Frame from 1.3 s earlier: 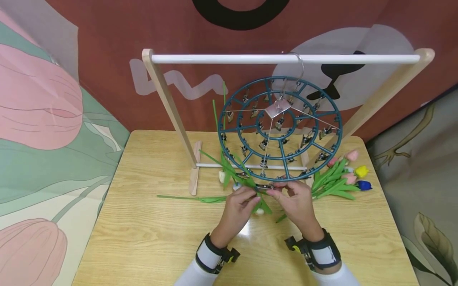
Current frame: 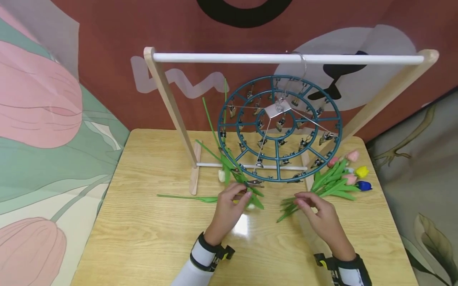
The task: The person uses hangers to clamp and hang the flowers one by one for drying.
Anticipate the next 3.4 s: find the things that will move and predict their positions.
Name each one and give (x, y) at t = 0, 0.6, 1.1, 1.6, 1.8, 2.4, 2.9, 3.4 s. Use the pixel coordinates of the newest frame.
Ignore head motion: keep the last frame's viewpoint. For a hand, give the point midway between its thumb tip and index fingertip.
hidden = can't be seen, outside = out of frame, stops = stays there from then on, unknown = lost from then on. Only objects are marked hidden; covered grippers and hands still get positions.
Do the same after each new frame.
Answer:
white tulip: (248, 188) (236, 187) (239, 188) (240, 190) (241, 191) (236, 189) (235, 186) (249, 188)
left hand: (254, 193) (240, 190) (244, 192) (249, 196) (249, 197) (243, 194) stops
right hand: (299, 199) (298, 199) (319, 184) (321, 162) (320, 167) (315, 176) (321, 170) (336, 168)

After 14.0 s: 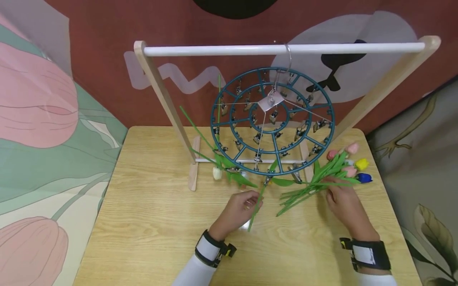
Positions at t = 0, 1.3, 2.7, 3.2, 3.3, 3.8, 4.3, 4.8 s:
deep pink tulip: (317, 175) (309, 182) (297, 191) (293, 193) (290, 191) (282, 196) stops
left hand: (264, 202) (276, 200) (263, 199) (274, 202) (281, 209) (287, 199) (289, 197) (286, 199)
right hand: (327, 186) (313, 184) (313, 185) (313, 190) (312, 190) (298, 195) (296, 192) (324, 158)

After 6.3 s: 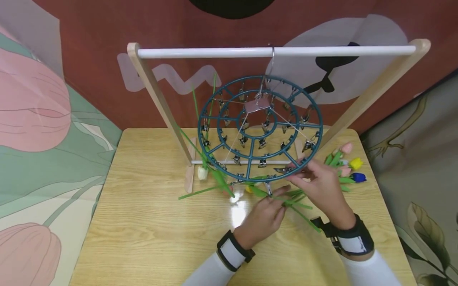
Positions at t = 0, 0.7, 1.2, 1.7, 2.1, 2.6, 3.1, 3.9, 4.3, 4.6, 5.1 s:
round teal clip hanger: hidden (263, 131) (253, 133) (254, 133) (254, 133) (254, 133) (254, 129) (257, 121) stops
deep pink tulip: hidden (276, 190) (276, 191) (275, 191) (275, 190) (275, 191) (277, 188) (294, 159) stops

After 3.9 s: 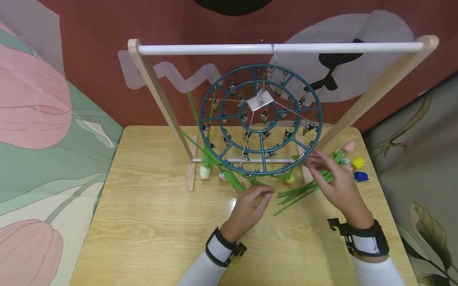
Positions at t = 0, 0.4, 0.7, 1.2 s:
left hand: (275, 193) (261, 189) (248, 183) (209, 166)
right hand: (315, 159) (329, 146) (321, 139) (317, 140)

